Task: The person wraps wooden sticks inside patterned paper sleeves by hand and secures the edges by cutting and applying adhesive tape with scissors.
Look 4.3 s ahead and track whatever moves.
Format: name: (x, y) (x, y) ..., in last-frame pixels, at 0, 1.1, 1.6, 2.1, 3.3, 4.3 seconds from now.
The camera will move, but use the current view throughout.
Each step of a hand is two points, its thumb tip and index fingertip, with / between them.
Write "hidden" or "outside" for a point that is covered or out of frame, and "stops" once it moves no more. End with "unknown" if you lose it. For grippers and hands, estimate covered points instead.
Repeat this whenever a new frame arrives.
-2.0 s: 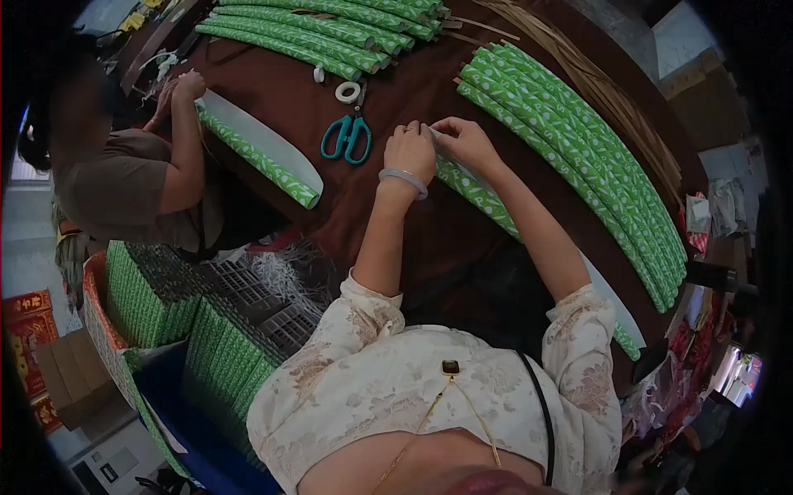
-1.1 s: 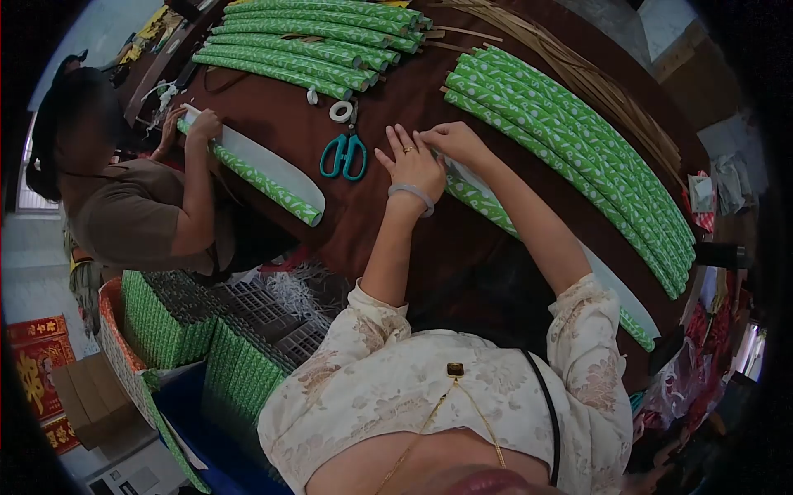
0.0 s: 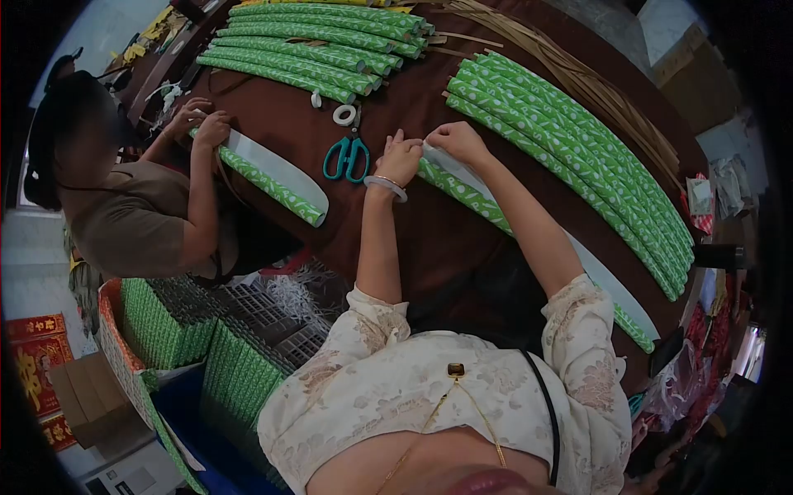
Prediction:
green patterned paper sheet: (508, 219) (508, 219) (507, 219) (513, 215) (563, 245) (547, 234)
left hand: (417, 148)/(424, 141) (417, 144)/(413, 143) (419, 144)/(413, 145) (418, 143)/(414, 144) (490, 166)/(490, 158) (492, 223)/(494, 204)
right hand: (427, 141)/(429, 142) (428, 141)/(427, 142) (428, 141)/(427, 141) (450, 114)/(438, 127) (623, 303)/(628, 289) (531, 214)/(525, 205)

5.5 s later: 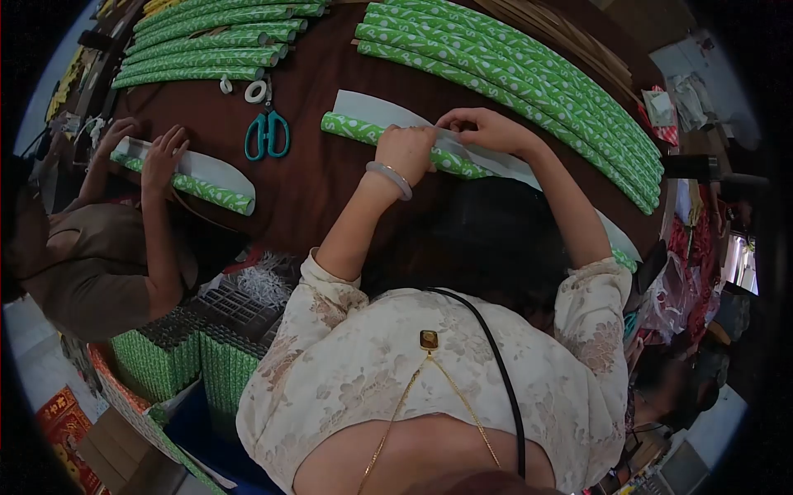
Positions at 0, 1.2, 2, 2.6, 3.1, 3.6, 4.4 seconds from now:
green patterned paper sheet: (491, 163) (499, 164) (528, 160) (520, 168) (515, 164) (508, 159) (502, 159)
left hand: (429, 166)/(427, 144) (430, 166)/(425, 144) (440, 140)/(450, 120) (434, 152)/(441, 134) (434, 149)/(440, 129) (433, 148)/(433, 129) (511, 93)/(515, 74)
right hand: (459, 139)/(440, 128) (579, 197)/(575, 185) (597, 233)/(610, 223) (589, 238)/(600, 223) (592, 232)/(601, 219) (592, 231)/(602, 218) (544, 38)/(547, 37)

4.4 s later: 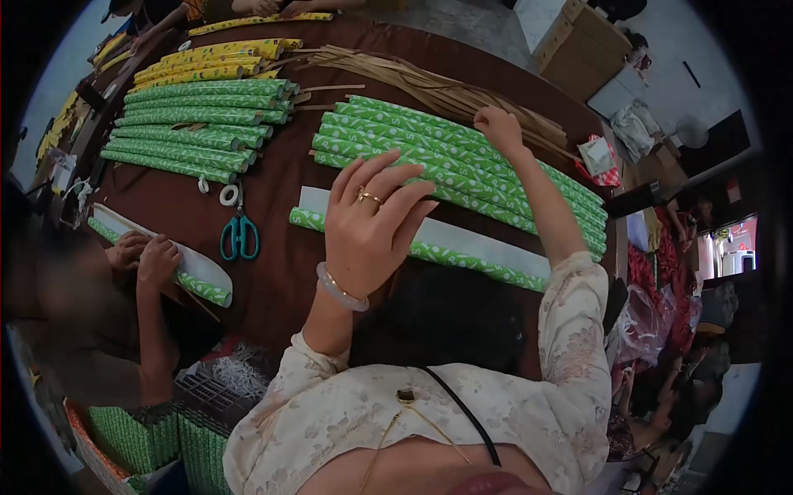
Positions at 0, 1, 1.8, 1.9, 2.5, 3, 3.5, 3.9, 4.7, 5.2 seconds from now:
thin wooden strip: hidden hidden (415, 15) (407, 8) (453, 14) (371, 74) (446, 227) (479, 194) (499, 235) (489, 242)
left hand: (426, 202)/(426, 188) (403, 188)/(396, 174) (411, 191)/(406, 175) (412, 186)/(405, 171) (414, 186)/(402, 171) (356, 150)/(412, 135) (347, 227)/(393, 217) (306, 149)/(318, 147) (347, 130)/(345, 129) (342, 138)/(339, 137)
right hand: (477, 124)/(480, 122) (458, 98)/(455, 98) (450, 22)/(459, 25) (447, 12)/(460, 16) outside (479, 85)/(470, 77) (622, 256)/(619, 251) (640, 274)/(639, 274) (608, 292)/(604, 292) (594, 287)/(592, 286)

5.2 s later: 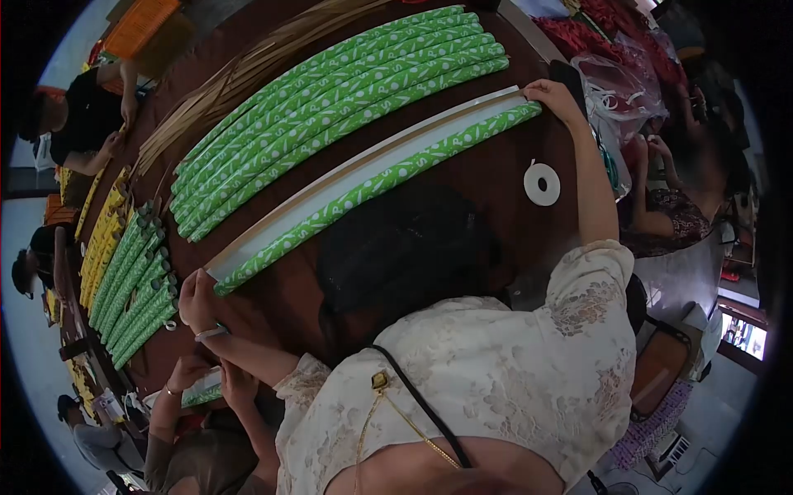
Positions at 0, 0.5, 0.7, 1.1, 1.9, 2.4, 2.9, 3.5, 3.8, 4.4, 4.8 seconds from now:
thin wooden strip: (356, 161) (345, 167) (333, 175) (328, 174) (331, 175) (329, 177) (329, 179) (330, 184) (336, 178) (343, 173) (341, 174)
left hand: (182, 219)/(184, 217) (204, 274)/(205, 273) (203, 277)/(204, 275) (204, 276)/(204, 276) (208, 271)/(208, 273) stops

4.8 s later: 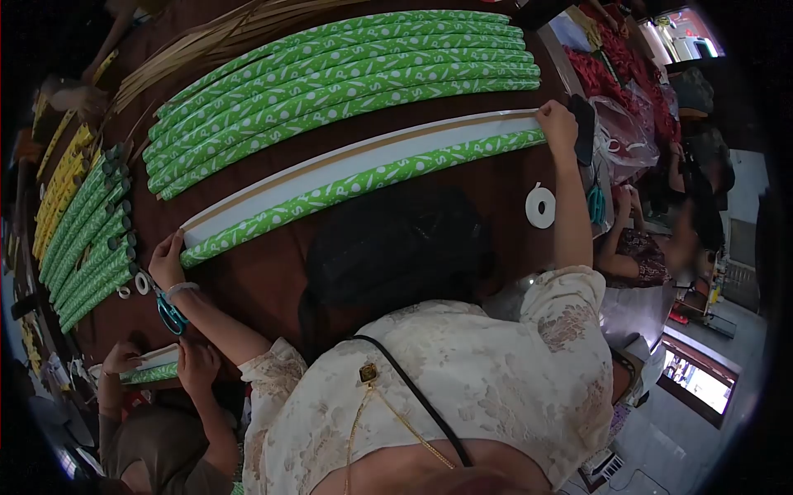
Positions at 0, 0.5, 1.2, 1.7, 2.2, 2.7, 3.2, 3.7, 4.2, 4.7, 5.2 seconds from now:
thin wooden strip: (349, 152) (351, 151) (353, 147) (352, 148) (353, 144) (354, 140) (356, 120) (376, 103) (356, 110) (350, 109) (349, 114)
teal-handled scissors: (595, 198) (595, 198) (595, 198) (595, 198) (595, 198) (592, 190) (580, 178) (185, 288) (164, 225) (157, 228) (158, 228)
right hand: (539, 113)/(543, 113) (542, 111)/(549, 114) (497, 134)/(493, 121) (477, 139)/(473, 126) (542, 121)/(538, 116) (594, 195)/(603, 191) (581, 183)/(574, 168) (186, 234)/(196, 262) (179, 194)/(152, 202) (162, 198)/(155, 209) (158, 199)/(156, 209)

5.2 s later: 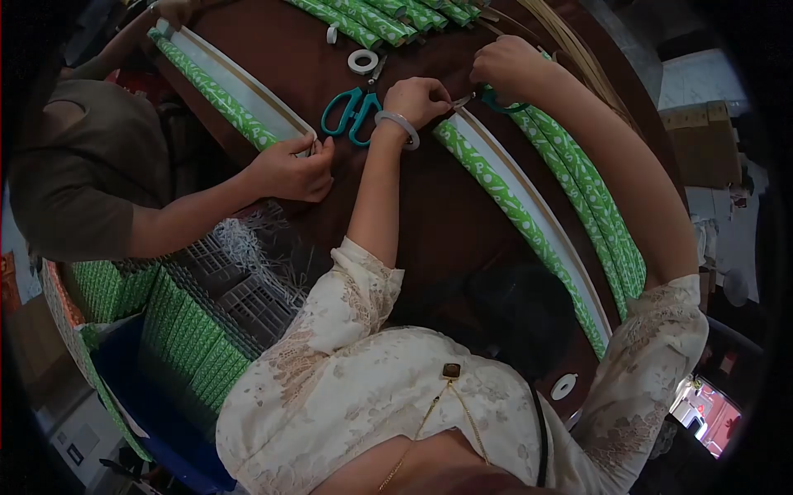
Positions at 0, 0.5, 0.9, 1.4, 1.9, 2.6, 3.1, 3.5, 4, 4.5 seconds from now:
teal-handled scissors: (486, 95) (482, 94) (481, 95) (490, 88) (510, 48) (580, 404) stops
left hand: (445, 108)/(445, 103) (444, 108)/(443, 106) (444, 109)/(442, 104) (445, 105)/(439, 100) (442, 105)/(435, 99) (472, 76)/(465, 70) (580, 368)/(585, 365) (577, 366)/(581, 362) (585, 368)/(593, 367) (579, 369)/(586, 368)
right hand: (507, 89)/(489, 83) (503, 85)/(489, 83) (480, 77)/(486, 83) (499, 79)/(488, 77) (532, 44)/(506, 30) (572, 404)/(583, 408) (588, 400)/(598, 397) (581, 379)/(593, 378) (621, 418)/(624, 420) (601, 411)/(603, 410)

